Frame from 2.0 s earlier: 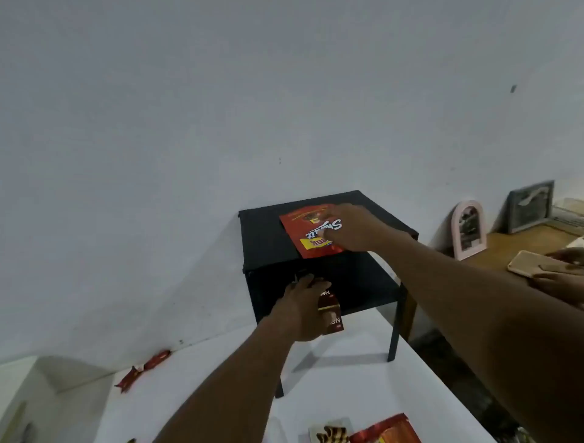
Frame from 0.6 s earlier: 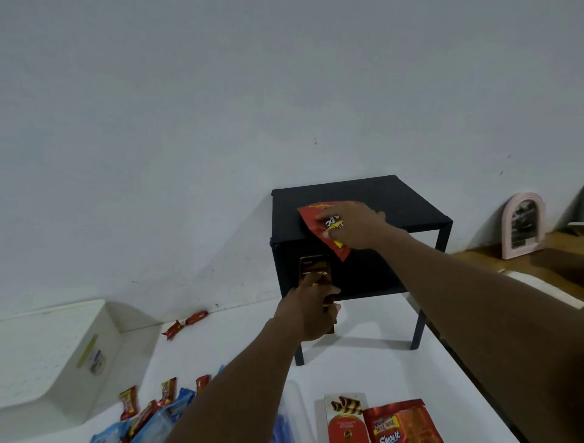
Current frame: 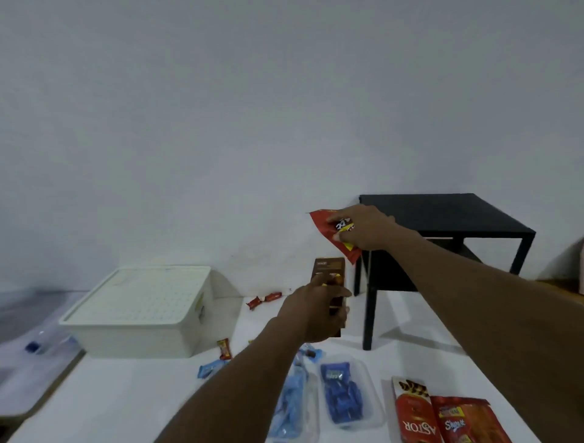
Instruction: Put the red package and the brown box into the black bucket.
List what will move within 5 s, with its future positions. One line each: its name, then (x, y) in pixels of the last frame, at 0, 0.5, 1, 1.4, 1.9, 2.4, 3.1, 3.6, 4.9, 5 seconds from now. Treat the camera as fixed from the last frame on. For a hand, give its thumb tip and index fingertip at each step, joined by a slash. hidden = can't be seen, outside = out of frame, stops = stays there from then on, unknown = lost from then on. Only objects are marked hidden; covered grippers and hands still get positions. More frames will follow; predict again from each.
red snack pouch with yellow label: (336, 233) (18, 368) outside outside outside stops
brown box: (329, 288) outside outside outside outside hidden hidden hidden hidden hidden
red and white Astor wafer box: (415, 413) (415, 413) (415, 413) (415, 413) (415, 413) (415, 413) (415, 413) (415, 413) (406, 404) (405, 402)
red-orange snack pouch: (468, 422) (468, 422) (468, 422) (468, 422) (468, 422) (468, 422) (468, 422) (468, 422) (479, 439) (481, 440)
left hand: (345, 307)/(348, 292) outside outside outside outside outside outside/(223, 434) (373, 436)/(376, 406) (438, 436)/(434, 421) (437, 435)/(433, 420)
right hand: (332, 237)/(325, 219) outside outside outside outside outside (261, 437)/(260, 431) outside/(442, 438) outside/(454, 427) outside/(457, 428)

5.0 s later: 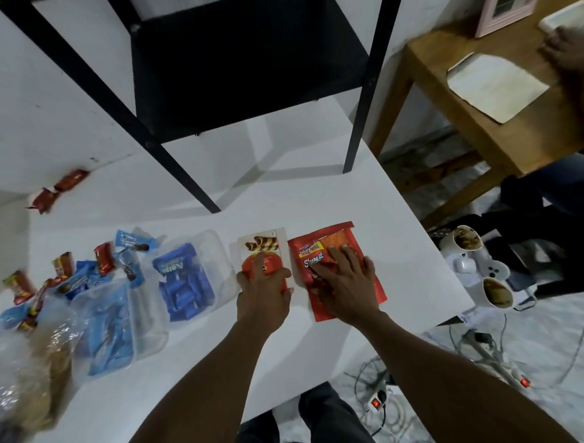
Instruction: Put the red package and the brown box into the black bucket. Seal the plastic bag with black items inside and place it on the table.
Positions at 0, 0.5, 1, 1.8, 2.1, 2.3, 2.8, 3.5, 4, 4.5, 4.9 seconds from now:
red and white Astor wafer box: (263, 260) (232, 251) (67, 307) outside outside outside outside outside hidden hidden hidden
red-orange snack pouch: (336, 270) (330, 264) (207, 268) outside outside outside outside outside hidden hidden hidden
left hand: (290, 289)/(288, 272) (263, 278)/(261, 259) (124, 328)/(122, 303) outside outside outside outside outside outside outside outside
right hand: (314, 288)/(315, 265) (313, 279)/(311, 255) (201, 282)/(191, 258) outside outside outside outside outside outside outside (4, 385)/(21, 371)

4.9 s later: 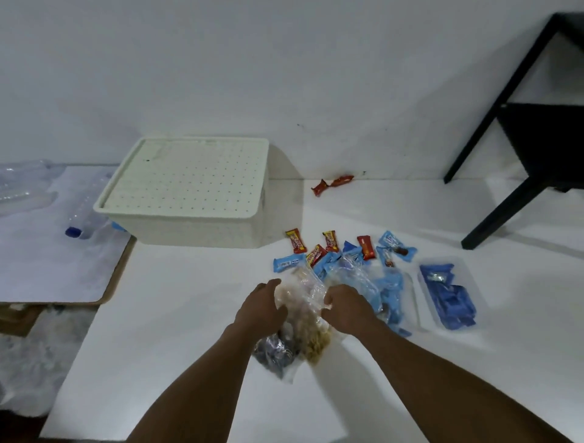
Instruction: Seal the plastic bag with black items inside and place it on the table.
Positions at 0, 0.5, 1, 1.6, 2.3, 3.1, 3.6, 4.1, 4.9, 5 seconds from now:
clear plastic bag of black items: (278, 347) (281, 334) (299, 219) (318, 33) (301, 26) (285, 60) (298, 54) (314, 88) (303, 84) (296, 83)
left hand: (286, 306)/(279, 280) (290, 295)/(288, 283) (291, 203)/(281, 200) outside outside outside outside outside outside outside
right hand: (320, 310)/(326, 305) (322, 295)/(316, 297) (325, 205)/(326, 207) outside outside outside outside outside outside outside

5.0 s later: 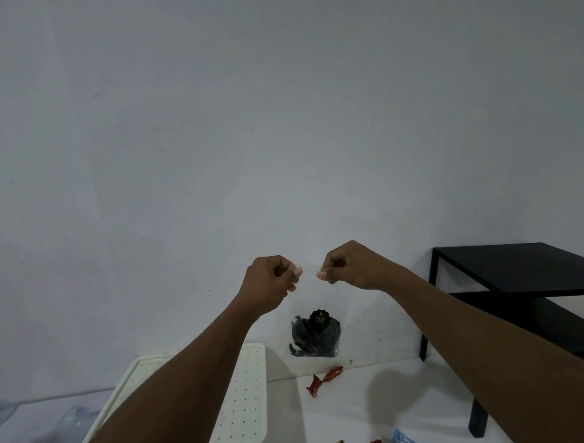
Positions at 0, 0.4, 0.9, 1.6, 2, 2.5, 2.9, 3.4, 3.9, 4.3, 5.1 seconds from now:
clear plastic bag of black items: (316, 325) (326, 329) (306, 324) (303, 329) (310, 338) (317, 336) (316, 332) (321, 350) (318, 356) (328, 343) (344, 337)
left hand: (300, 267)/(296, 276) (306, 277)/(298, 284) (300, 275)/(288, 283) (297, 273)/(294, 281) (306, 281)/(298, 289) (306, 277)/(300, 284) (301, 279)/(298, 286) (306, 296)/(303, 306) (312, 293)/(313, 301) (313, 299)/(319, 306) (316, 292)/(312, 293)
right hand: (317, 272)/(326, 279) (323, 275)/(334, 282) (334, 273)/(340, 280) (319, 272)/(325, 280) (318, 277)/(319, 284) (321, 273)/(323, 281) (319, 281)/(325, 288) (312, 293)/(314, 290) (315, 272)/(324, 284) (324, 285)/(322, 299) (350, 287)/(346, 294)

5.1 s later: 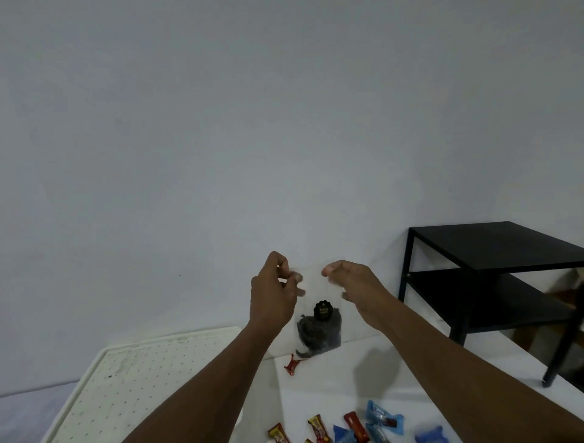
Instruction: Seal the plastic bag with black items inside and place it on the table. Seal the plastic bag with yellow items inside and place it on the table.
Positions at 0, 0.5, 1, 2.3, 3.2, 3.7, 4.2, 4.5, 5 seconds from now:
clear plastic bag of black items: (319, 320) (350, 325) (354, 332) (353, 337) stops
clear plastic bag of yellow items: hidden hidden hidden outside outside (321, 382) (311, 373) (299, 355) (295, 354)
left hand: (291, 275)/(286, 276) (337, 304)/(334, 289) (345, 320)/(343, 310) outside/(340, 441) (324, 431)/(318, 436) (312, 350)/(303, 349) (302, 325)/(294, 328) (290, 310)/(283, 317) (289, 308)/(283, 315)
right hand: (326, 269)/(322, 276) (359, 301)/(352, 290) (367, 319)/(358, 314) outside outside (341, 349)/(340, 352) (311, 326)/(320, 327) (309, 311)/(320, 316) (313, 305)/(318, 314)

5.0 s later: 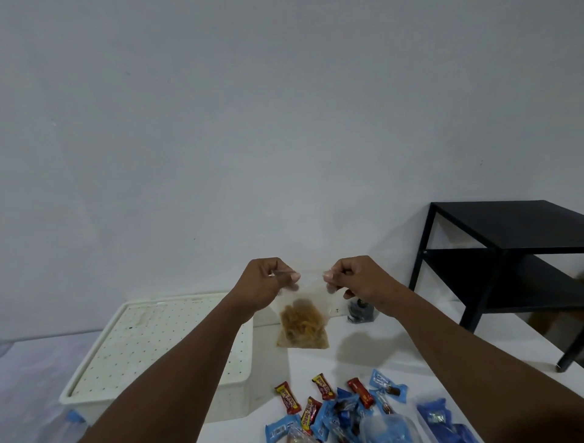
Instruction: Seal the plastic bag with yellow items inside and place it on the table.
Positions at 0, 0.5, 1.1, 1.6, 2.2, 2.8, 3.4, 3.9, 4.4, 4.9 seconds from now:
clear plastic bag of yellow items: (303, 319) (308, 324) (309, 311) (305, 310) (329, 313) (327, 330) (317, 314) (333, 301) (371, 319) (366, 314)
left hand: (299, 274)/(293, 281) (308, 279)/(301, 283) (293, 265)/(285, 273) (295, 259)/(290, 269) (326, 270)/(319, 282) (311, 267)/(316, 279) (314, 281)/(318, 275) (325, 271)/(329, 263) (357, 302)/(355, 289) (351, 310)/(354, 300)
right hand: (324, 272)/(328, 282) (318, 276)/(321, 283) (327, 267)/(328, 273) (335, 250)/(341, 259) (327, 265)/(324, 274) (317, 275)/(321, 286) (334, 251)/(334, 258) (349, 273)/(354, 271) (380, 298)/(375, 292) (372, 304)/(366, 298)

